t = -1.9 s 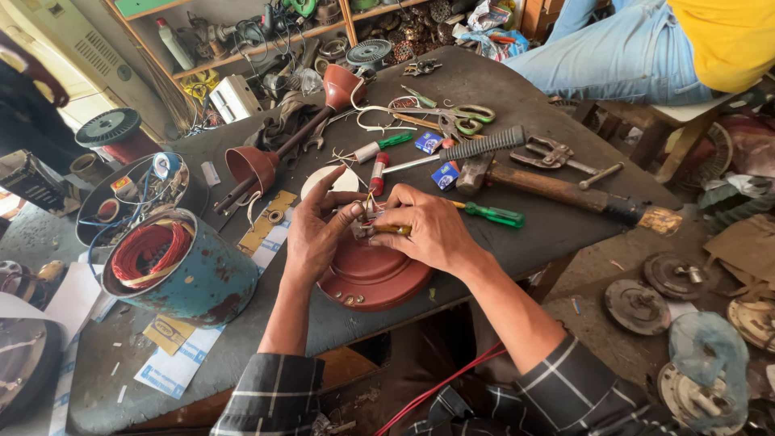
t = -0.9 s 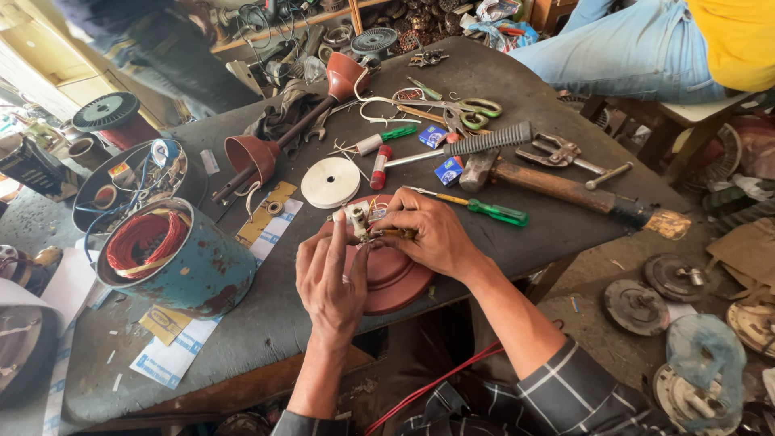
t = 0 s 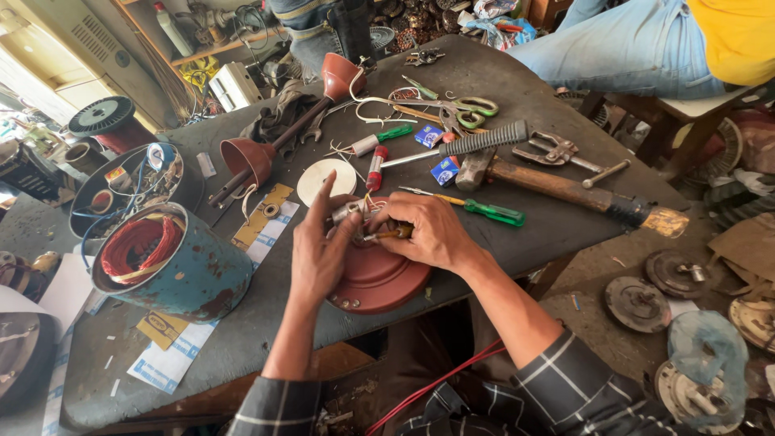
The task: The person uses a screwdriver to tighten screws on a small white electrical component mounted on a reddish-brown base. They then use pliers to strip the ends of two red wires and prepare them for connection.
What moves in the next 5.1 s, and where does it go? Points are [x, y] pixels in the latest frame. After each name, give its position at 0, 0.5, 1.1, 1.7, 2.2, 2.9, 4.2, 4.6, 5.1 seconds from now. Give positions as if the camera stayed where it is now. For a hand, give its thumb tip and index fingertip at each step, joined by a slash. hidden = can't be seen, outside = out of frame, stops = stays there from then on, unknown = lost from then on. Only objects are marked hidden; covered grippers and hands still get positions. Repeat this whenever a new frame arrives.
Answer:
yellow-handled screwdriver: [392, 233] [386, 233] [377, 248] [372, 250] [372, 250] [372, 249] [420, 248] [420, 248] [400, 240]
left hand: [357, 215]/[332, 170] [353, 207]/[341, 161] [354, 208]/[343, 163] [354, 208]/[342, 163] [356, 207]/[344, 162] [357, 206]/[341, 160] [361, 202]/[315, 169] stops
right hand: [381, 243]/[377, 226] [378, 239]/[379, 222] [376, 245]/[379, 225] [378, 248]/[376, 226] [375, 247]/[377, 226] [371, 240]/[376, 224] [410, 252]/[414, 240] [410, 249]/[414, 238] [405, 253]/[403, 248]

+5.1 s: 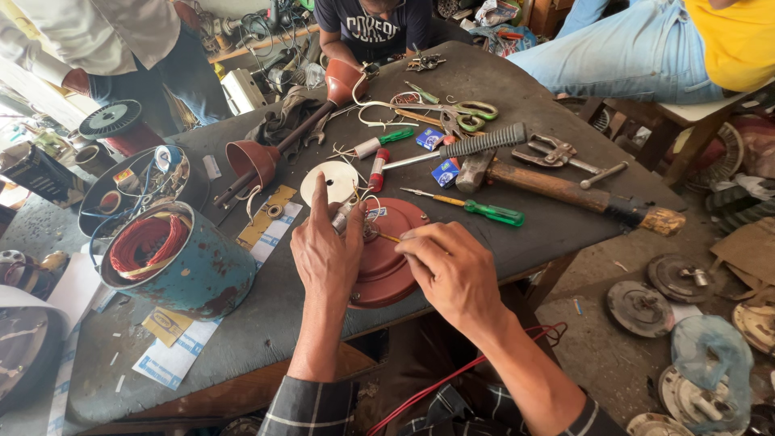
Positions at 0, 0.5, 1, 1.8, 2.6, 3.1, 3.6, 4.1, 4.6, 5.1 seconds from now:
yellow-handled screwdriver: [400, 241] [401, 239] [440, 224] [495, 202] [495, 202] [495, 202] [495, 202] [495, 202] [495, 202] [470, 209]
left hand: [363, 202]/[317, 176] [363, 203]/[317, 177] [356, 209]/[327, 165] [360, 208]/[341, 164] [361, 204]/[341, 163] [362, 204]/[342, 162] [363, 207]/[337, 166] [379, 213]/[358, 149] [371, 216]/[373, 175] [367, 211]/[363, 173]
right hand: [405, 253]/[403, 248] [416, 255]/[412, 251] [432, 218]/[433, 202] [380, 230]/[383, 216] [379, 228]/[384, 216] [379, 229]/[384, 217] [378, 229]/[380, 216] [383, 229]/[370, 213] [425, 211]/[425, 196] [477, 224]/[471, 200]

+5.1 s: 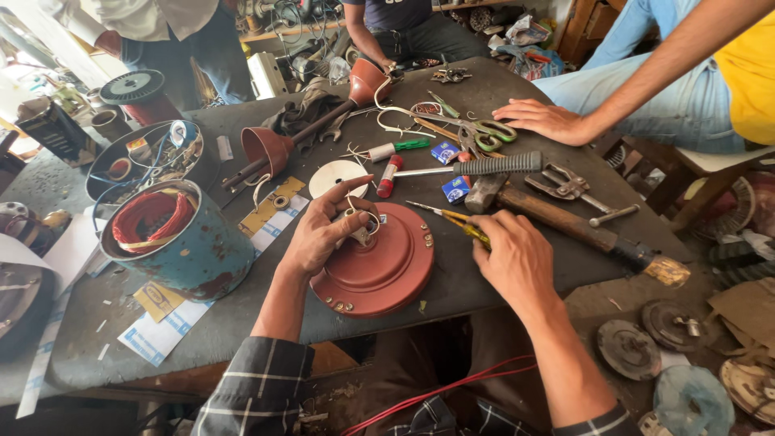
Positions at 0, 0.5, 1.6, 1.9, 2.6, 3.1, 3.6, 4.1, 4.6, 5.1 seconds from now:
yellow-handled screwdriver: [472, 230] [413, 258] [404, 255] [402, 255] [389, 251] [383, 245] [378, 244] stops
right hand: [478, 245]/[475, 220] [411, 265]/[410, 247] [404, 261]/[403, 243] [402, 262]/[400, 246] [388, 258]/[390, 240] [392, 257]/[394, 244] [389, 250]/[399, 252] [389, 254]/[397, 253] [385, 256]/[397, 251] [387, 256]/[390, 244]

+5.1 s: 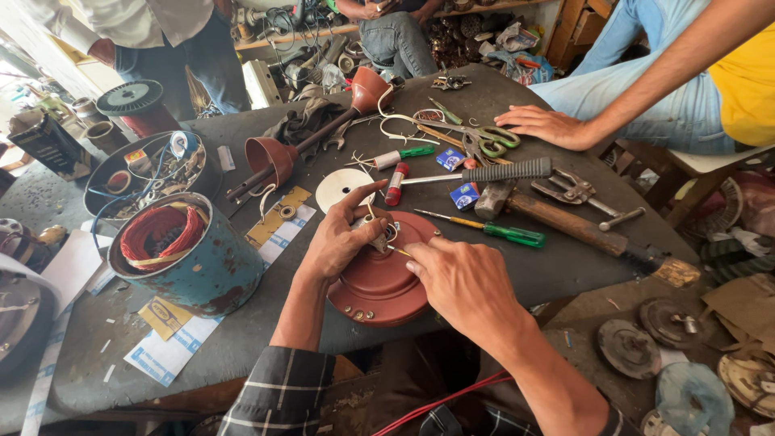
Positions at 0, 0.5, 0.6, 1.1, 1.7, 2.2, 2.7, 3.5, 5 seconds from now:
yellow-handled screwdriver: [404, 253] [462, 217] [465, 214] [474, 225] [486, 238] stops
reddish-brown round motor base with white component: [379, 270] [386, 269] [387, 271] [388, 272] [390, 271] [390, 274] [390, 275] [391, 274] [397, 278]
left hand: [385, 227]/[386, 185] [386, 231]/[385, 184] [388, 235]/[386, 181] [395, 220]/[390, 223] [393, 216]/[395, 213] [392, 216]/[394, 215] [399, 251]/[373, 194] [395, 259]/[365, 189] [398, 260]/[369, 188]
right hand: [411, 264]/[411, 251] [455, 224]/[458, 210] [459, 222]/[461, 205] [382, 211]/[376, 199] [402, 209]/[405, 200] [407, 209]/[403, 191] [402, 223]/[405, 212] [410, 239]/[410, 214] [401, 255]/[400, 244]

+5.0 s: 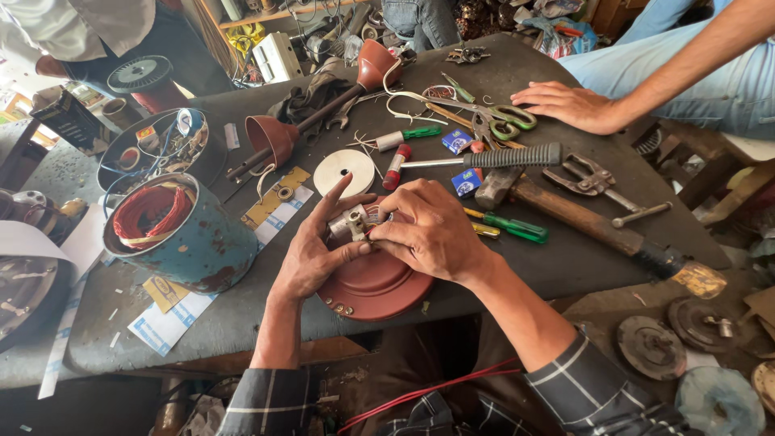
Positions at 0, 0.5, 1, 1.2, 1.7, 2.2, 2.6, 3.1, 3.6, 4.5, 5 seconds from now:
yellow-handled screwdriver: [482, 229] [482, 229] [482, 229] [482, 229] [482, 229] [482, 229] [482, 229] [460, 226] [428, 267] [425, 258] [424, 261]
left hand: [374, 251]/[350, 172] [373, 255]/[351, 174] [368, 255]/[353, 174] [368, 254]/[353, 174] [368, 253]/[354, 173] [372, 254]/[353, 168] [378, 262]/[392, 178] [374, 263]/[388, 188] stops
right hand: [378, 245]/[376, 234] [378, 239]/[379, 224] [380, 240]/[380, 229] [380, 239]/[380, 229] [379, 242]/[377, 229] [378, 242]/[377, 228] [383, 239]/[381, 226] [466, 237]/[463, 217] [422, 272]/[419, 255] [423, 265]/[425, 249] [417, 269]/[414, 252]

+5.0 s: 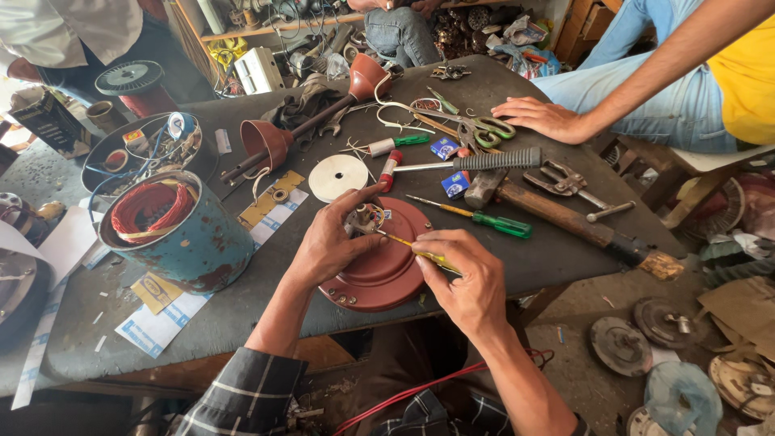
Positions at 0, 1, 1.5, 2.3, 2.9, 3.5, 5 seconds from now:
yellow-handled screwdriver: [424, 252] [396, 199] [381, 198] [382, 198] [384, 197] [380, 197] [417, 264]
left hand: [385, 244]/[385, 183] [381, 241]/[382, 187] [370, 248]/[380, 173] [361, 245]/[368, 190] [363, 243]/[369, 185] [364, 244]/[370, 179] [380, 247]/[357, 189]
right hand: [419, 257]/[417, 241] [396, 228]/[393, 213] [379, 232]/[374, 216] [373, 229]/[378, 216] [376, 226]/[381, 217] [371, 231]/[377, 219] [414, 266]/[411, 251]

